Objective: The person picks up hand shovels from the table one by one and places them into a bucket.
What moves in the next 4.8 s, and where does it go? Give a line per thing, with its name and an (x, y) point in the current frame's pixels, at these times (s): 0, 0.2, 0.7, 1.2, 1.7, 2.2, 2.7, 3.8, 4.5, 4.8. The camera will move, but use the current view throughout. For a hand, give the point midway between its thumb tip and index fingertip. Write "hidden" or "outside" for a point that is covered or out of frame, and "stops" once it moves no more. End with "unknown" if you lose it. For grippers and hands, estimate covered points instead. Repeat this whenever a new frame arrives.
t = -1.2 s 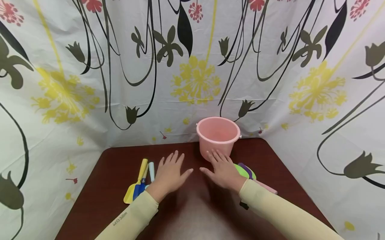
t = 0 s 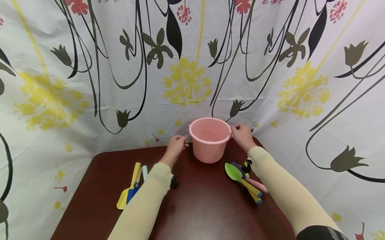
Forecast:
pink plastic bucket: (209, 139) (209, 139) (209, 139) (209, 139) (209, 139) (206, 140) (197, 146) (187, 158) stops
left hand: (190, 138) (191, 136) (193, 135) (194, 133) (195, 133) (190, 132) (179, 137) (168, 150) stops
right hand: (236, 128) (237, 127) (233, 125) (232, 127) (231, 127) (228, 128) (220, 134) (212, 146) stops

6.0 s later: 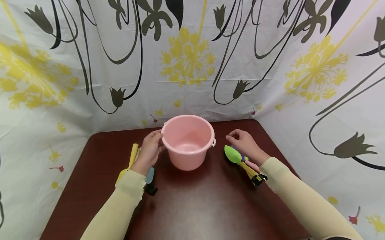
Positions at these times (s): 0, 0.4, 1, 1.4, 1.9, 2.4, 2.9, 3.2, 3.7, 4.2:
green trowel with yellow handle: (241, 163) (241, 163) (239, 161) (239, 162) (240, 162) (242, 160) (243, 159) (243, 157) (241, 149) (238, 140)
right hand: (231, 138) (238, 153) (245, 164) (245, 166) (246, 167) (247, 164) (249, 162) (249, 161) (246, 154) (244, 144)

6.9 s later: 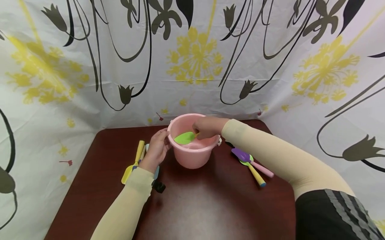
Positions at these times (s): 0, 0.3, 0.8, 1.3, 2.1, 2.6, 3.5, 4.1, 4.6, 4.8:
green trowel with yellow handle: (196, 136) (194, 137) (193, 140) (193, 142) (195, 145) stops
right hand: (203, 136) (203, 136) (202, 141) (201, 144) (204, 147) (202, 141) (225, 130) (253, 153) (257, 162) (257, 165)

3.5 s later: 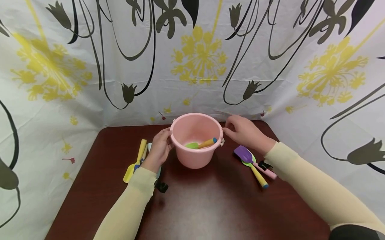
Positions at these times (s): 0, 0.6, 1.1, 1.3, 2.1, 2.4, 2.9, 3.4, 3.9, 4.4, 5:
purple shovel with pink handle: (253, 162) (253, 162) (253, 162) (253, 162) (252, 162) (252, 162) (253, 162) (253, 161) (253, 156) (252, 147) (247, 136)
right hand: (228, 130) (256, 154) (260, 163) (260, 166) (260, 167) (260, 167) (261, 168) (262, 167) (262, 164) (262, 154) (259, 144)

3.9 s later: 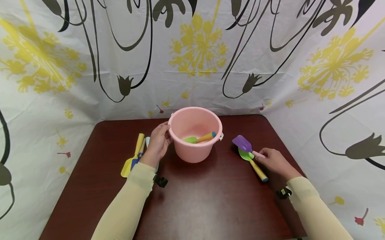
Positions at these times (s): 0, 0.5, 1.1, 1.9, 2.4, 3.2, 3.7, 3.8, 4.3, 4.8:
purple shovel with pink handle: (252, 151) (251, 142) (247, 131) (232, 126) (223, 123) (210, 127) (204, 127) (203, 127) (201, 128) (197, 132)
right hand: (261, 158) (261, 149) (258, 139) (243, 132) (234, 128) (220, 130) (214, 129) (214, 128) (209, 129) (205, 133)

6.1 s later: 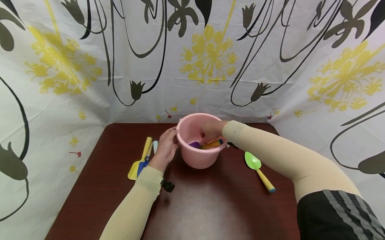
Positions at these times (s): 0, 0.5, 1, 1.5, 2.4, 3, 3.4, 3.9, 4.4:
right hand: (208, 143) (208, 143) (209, 144) (209, 141) (240, 135) (259, 165) (261, 174) stops

